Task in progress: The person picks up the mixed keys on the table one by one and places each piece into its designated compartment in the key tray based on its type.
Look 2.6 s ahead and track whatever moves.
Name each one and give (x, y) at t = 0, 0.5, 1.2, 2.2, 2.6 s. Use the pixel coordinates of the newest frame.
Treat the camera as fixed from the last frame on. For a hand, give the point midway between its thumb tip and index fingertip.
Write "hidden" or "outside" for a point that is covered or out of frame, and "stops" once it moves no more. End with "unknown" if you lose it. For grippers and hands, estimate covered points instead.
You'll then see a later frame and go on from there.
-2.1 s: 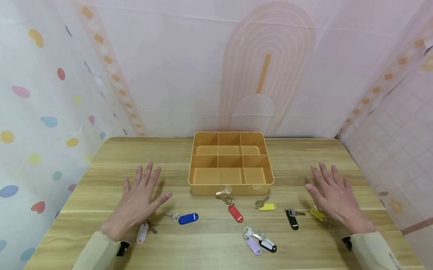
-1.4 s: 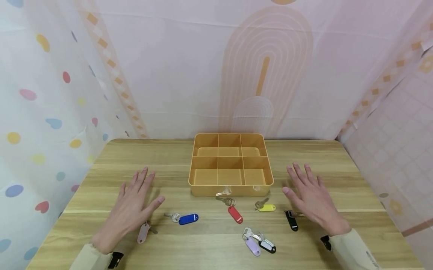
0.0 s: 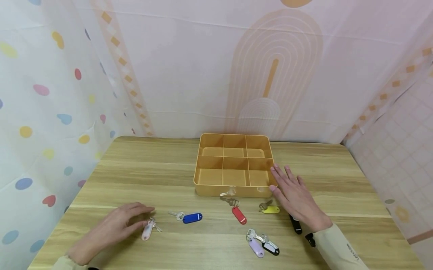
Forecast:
key with pale pink tag: (149, 229) (148, 228) (151, 218) (175, 185) (187, 172)
left hand: (142, 216) (143, 219) (144, 212) (165, 180) (177, 166)

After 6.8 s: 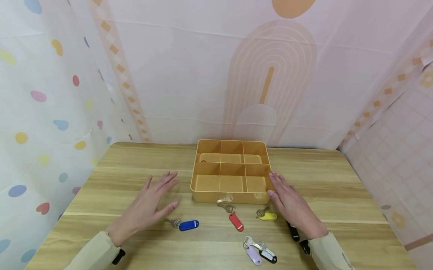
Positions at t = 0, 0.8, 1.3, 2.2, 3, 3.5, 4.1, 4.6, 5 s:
key with blue tag: (185, 225) (185, 225) (186, 225) (186, 225) (184, 222) (192, 218) (204, 209) (216, 194) (224, 182)
left hand: (169, 190) (175, 220) (172, 225) (171, 224) (175, 217) (181, 213) (194, 205) (206, 190) (214, 177)

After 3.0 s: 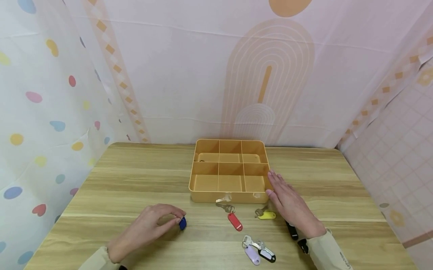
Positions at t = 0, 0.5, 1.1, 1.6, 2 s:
key with blue tag: (182, 222) (190, 218) (202, 209) (214, 194) (222, 182)
left hand: (173, 217) (180, 213) (192, 205) (205, 190) (212, 176)

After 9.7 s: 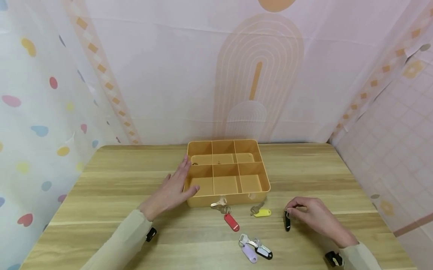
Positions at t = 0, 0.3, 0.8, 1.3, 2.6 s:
key with black tag: (288, 219) (288, 208) (286, 193) (282, 178) (258, 152)
right hand: (275, 209) (280, 200) (280, 186) (275, 172) (251, 146)

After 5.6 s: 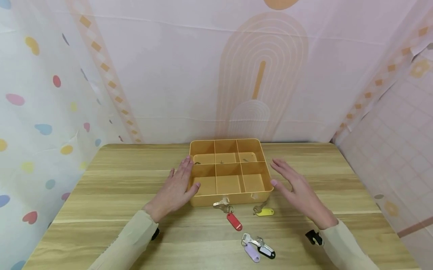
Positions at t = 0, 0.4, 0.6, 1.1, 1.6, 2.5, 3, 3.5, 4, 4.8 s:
key with black tag and white label: (265, 250) (265, 250) (265, 250) (265, 250) (265, 250) (271, 240) (269, 240) (265, 238) (267, 230) (266, 211)
right hand: (261, 172) (263, 184) (262, 192) (255, 211) (249, 231) (254, 230) (252, 232) (254, 229) (256, 222) (258, 206)

